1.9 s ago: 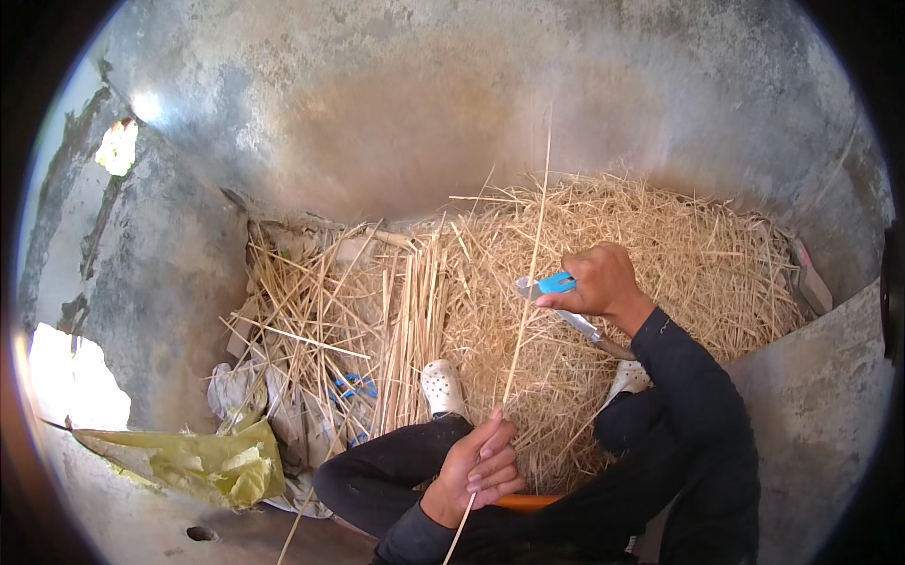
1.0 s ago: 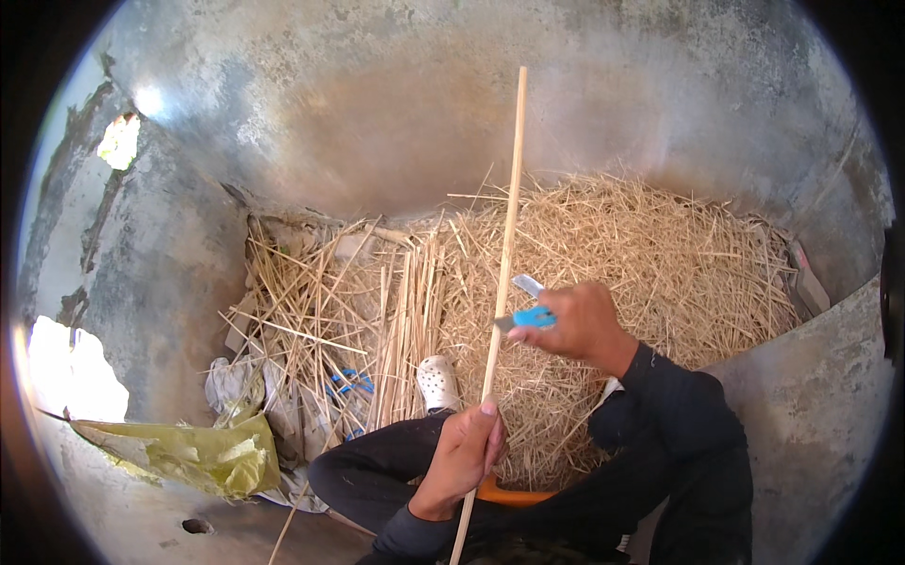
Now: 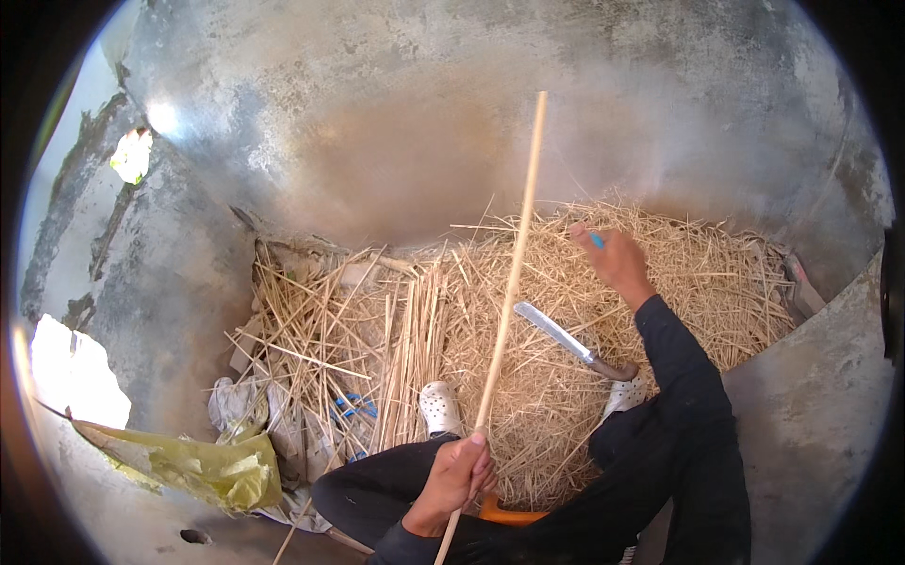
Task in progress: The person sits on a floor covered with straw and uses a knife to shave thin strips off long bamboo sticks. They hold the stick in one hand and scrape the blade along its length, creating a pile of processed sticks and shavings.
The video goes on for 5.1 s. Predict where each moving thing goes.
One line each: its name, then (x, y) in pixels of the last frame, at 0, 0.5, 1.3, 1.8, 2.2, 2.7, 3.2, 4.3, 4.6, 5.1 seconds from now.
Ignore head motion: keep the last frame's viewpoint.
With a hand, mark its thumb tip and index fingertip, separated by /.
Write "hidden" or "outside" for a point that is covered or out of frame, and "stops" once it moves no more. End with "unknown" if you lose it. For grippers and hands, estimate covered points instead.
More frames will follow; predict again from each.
long thin bamboo strip: (503, 332) (536, 322) (602, 349) (479, 352) (484, 366) (536, 384) (478, 358) (512, 431) (448, 374) (484, 369)
blue utility knife: (597, 242) (607, 243) (557, 330) (518, 387) (506, 380) (595, 239) hidden (553, 271) (539, 346) (504, 387)
left hand: (476, 429)/(476, 471) (478, 458)/(473, 498) (502, 504)/(497, 532) (470, 443)/(475, 414) (483, 449)/(484, 419) (503, 488)/(504, 460) (455, 472)/(474, 455) (490, 484)/(497, 458) (446, 458)/(448, 428) (477, 461)/(475, 428)
right hand: (572, 233)/(603, 262) (596, 246)/(603, 259) (665, 129)/(674, 165) (499, 412)/(542, 380) (491, 399)/(537, 371) (572, 238)/(606, 247) (616, 210)/(637, 235) (569, 255)/(600, 272) (521, 356)/(542, 345) (485, 402)/(528, 378)

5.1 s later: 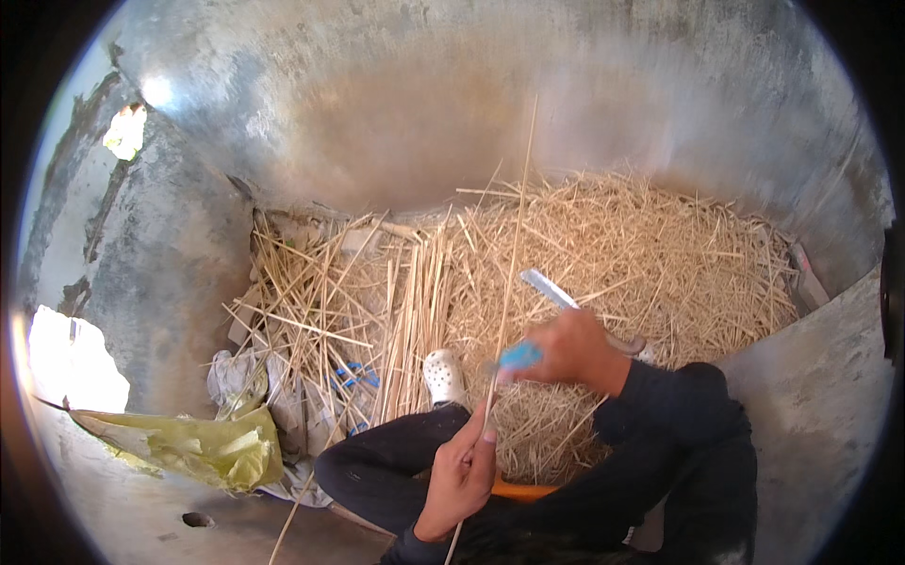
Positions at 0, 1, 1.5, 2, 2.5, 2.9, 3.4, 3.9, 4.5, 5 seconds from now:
long thin bamboo strip: (502, 336) (545, 331) (536, 301) (535, 317) (525, 326) (542, 352) (508, 352) (532, 321) (535, 335) (517, 336)
blue utility knife: (520, 356) (588, 254) (591, 239) (585, 262) (583, 247) (593, 248) (626, 236) (556, 328) (558, 326) (546, 336)
left hand: (493, 434)/(491, 399) (512, 432)/(530, 414) (537, 320)/(548, 308) (516, 387)/(514, 358) (499, 411)/(500, 375) (503, 453)/(508, 420) (487, 443)/(490, 421) (514, 426)/(522, 397) (500, 427)/(523, 401) (510, 431)/(510, 403)
right hand: (502, 372)/(545, 347) (557, 258)/(568, 280) (561, 240)/(575, 260) (561, 278)/(603, 282) (558, 258)/(606, 262) (574, 259)/(610, 259) (605, 226)/(626, 256) (538, 349)/(571, 327) (541, 335)/(582, 322) (526, 363)/(570, 336)

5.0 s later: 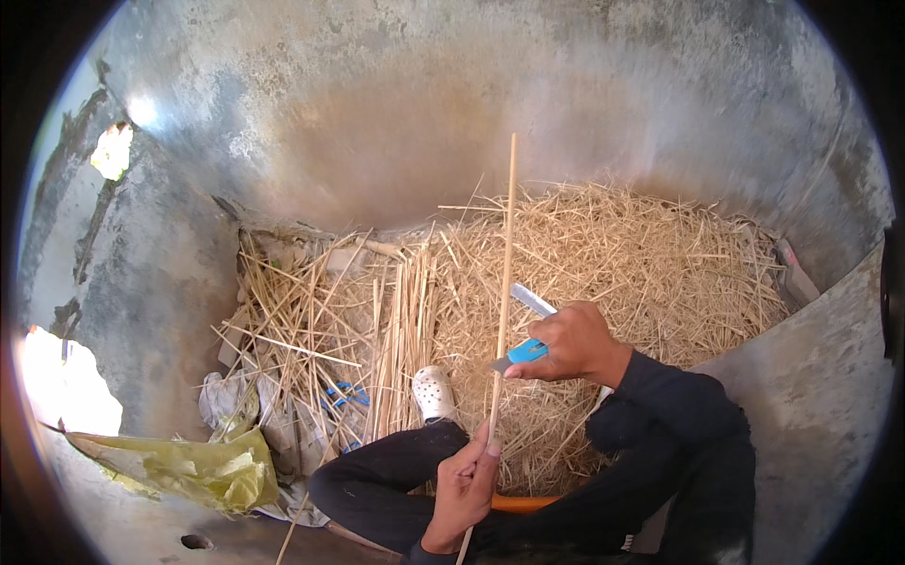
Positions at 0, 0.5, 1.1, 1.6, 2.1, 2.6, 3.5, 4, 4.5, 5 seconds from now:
long thin bamboo strip: (501, 353) (509, 367) (495, 374) (497, 372) (501, 369) (532, 377) (518, 359) (505, 364) (501, 369) (523, 377)
blue utility knife: (529, 352) (549, 302) (539, 321) (550, 302) (533, 328) (609, 210) (567, 262) (544, 301) (530, 349) (594, 238)
left hand: (498, 447)/(497, 420) (490, 460)/(488, 427) (478, 450)/(480, 405) (480, 455)/(479, 422) (479, 451)/(481, 420) (491, 476)/(492, 445) (491, 454)/(492, 421) (482, 453)/(485, 416) (479, 461)/(482, 424) (490, 479)/(495, 445)
right hand: (510, 380)/(553, 350) (526, 337)/(559, 324) (523, 340)/(563, 327) (526, 321)/(563, 311) (515, 344)/(554, 324) (590, 206)/(621, 228) (534, 306)/(578, 294) (526, 315)/(569, 308) (524, 332)/(558, 313) (571, 238)/(603, 255)

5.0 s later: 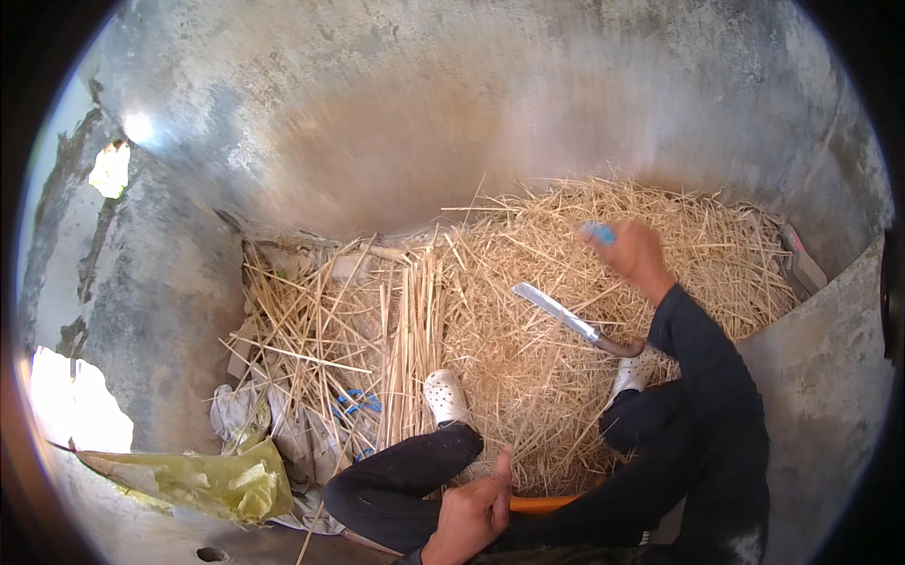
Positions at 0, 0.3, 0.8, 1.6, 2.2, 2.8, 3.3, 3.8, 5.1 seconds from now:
long thin bamboo strip: (536, 379) (504, 360) (523, 359) (522, 364) (534, 388) (526, 369) (521, 370) (530, 368) (516, 361)
blue utility knife: (602, 234) (619, 254) (548, 350) (547, 344) (550, 342) (553, 339) (550, 361) (574, 293) (536, 377)
left hand: (505, 483)/(509, 449) (490, 455)/(488, 429) (516, 456)/(509, 428) (505, 463)/(501, 437) (514, 479)/(515, 456) (509, 466)/(505, 434) (500, 473)/(503, 438) (502, 478)/(503, 442) (499, 470)/(498, 441)
right hand: (579, 235)/(612, 251) (598, 252)/(613, 266) (534, 370)/(579, 346) (534, 366)/(572, 346) (635, 207)/(652, 244) (534, 362)/(581, 343) (534, 383)/(574, 358) (548, 323)/(588, 317) (526, 388)/(555, 360)

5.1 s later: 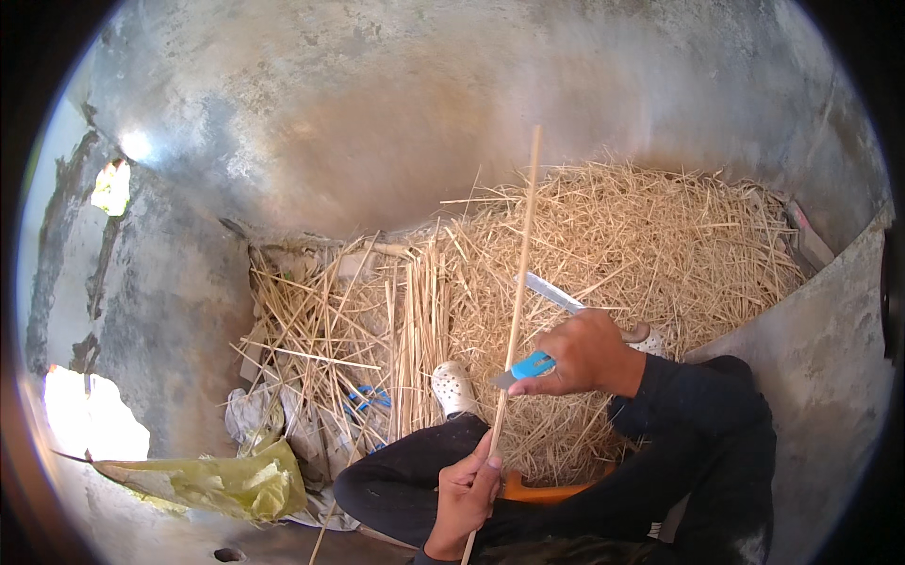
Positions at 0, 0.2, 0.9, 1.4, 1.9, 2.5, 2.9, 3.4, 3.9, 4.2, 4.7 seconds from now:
long thin bamboo strip: (512, 350) (517, 351) (506, 364) (563, 368) (488, 327) (519, 330) (541, 359) (526, 359) (579, 363) (561, 355) (585, 330)
blue utility knife: (533, 366) (547, 315) (542, 331) (608, 205) (558, 289) (554, 330) (568, 286) (547, 341) (636, 204) (597, 253) (666, 182)
left hand: (499, 460)/(497, 431) (507, 463)/(500, 431) (495, 461)/(486, 431) (525, 511)/(529, 505) (477, 446)/(482, 420) (512, 449)/(504, 417) (524, 477)/(518, 447) (506, 484)/(501, 455) (519, 502)/(518, 519) (523, 466)/(531, 439) (559, 400)/(553, 365)
right hand: (522, 377)/(553, 347) (530, 340)/(580, 326) (526, 360)/(564, 325) (584, 216)/(623, 226) (534, 307)/(570, 306) (537, 361)/(579, 334) (546, 317)/(592, 309) (530, 358)/(574, 336) (613, 198)/(643, 227) (575, 252)/(583, 272) (650, 178)/(643, 194)

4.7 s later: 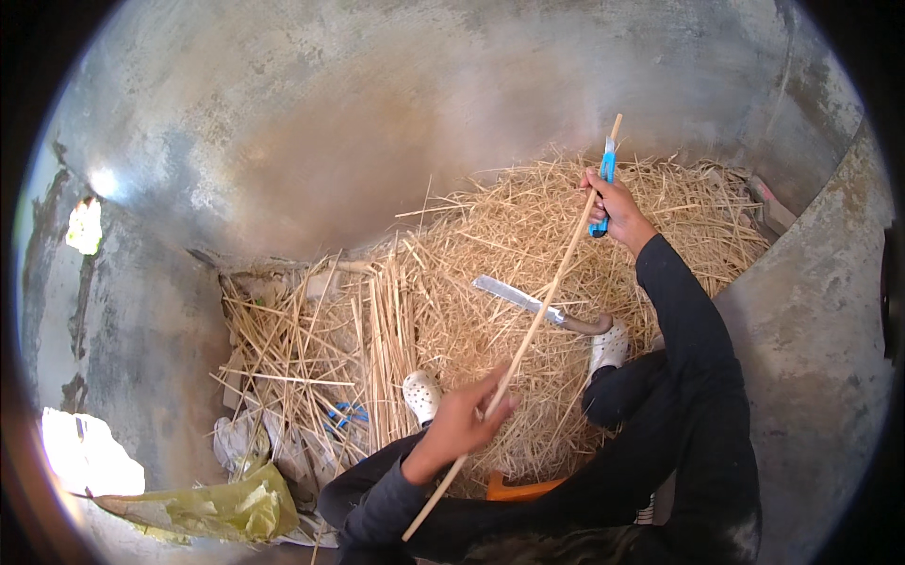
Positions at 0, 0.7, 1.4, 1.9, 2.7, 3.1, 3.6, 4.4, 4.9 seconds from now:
long thin bamboo strip: (534, 329) (512, 336) (481, 346) (486, 360) (464, 366) (470, 362) (472, 361) (512, 367) (461, 365)
blue utility knife: (607, 172) (539, 224) (509, 338) (512, 321) (494, 354) (506, 326) (500, 370) (555, 211) (492, 386)
left hand: (514, 400)/(505, 367) (505, 395)/(527, 382) (471, 380)/(469, 398) (475, 411)/(476, 434) (457, 420)/(466, 442) (464, 418)/(473, 440) (462, 427)/(464, 449) (485, 466)/(483, 488) (458, 435)/(475, 451)
right hand: (590, 171)/(585, 187) (519, 220)/(510, 248) (491, 370)/(531, 333) (498, 345)/(534, 318) (479, 389)/(519, 353) (487, 359)/(528, 337) (483, 383)/(523, 351) (534, 218)/(565, 230) (480, 406)/(517, 368)

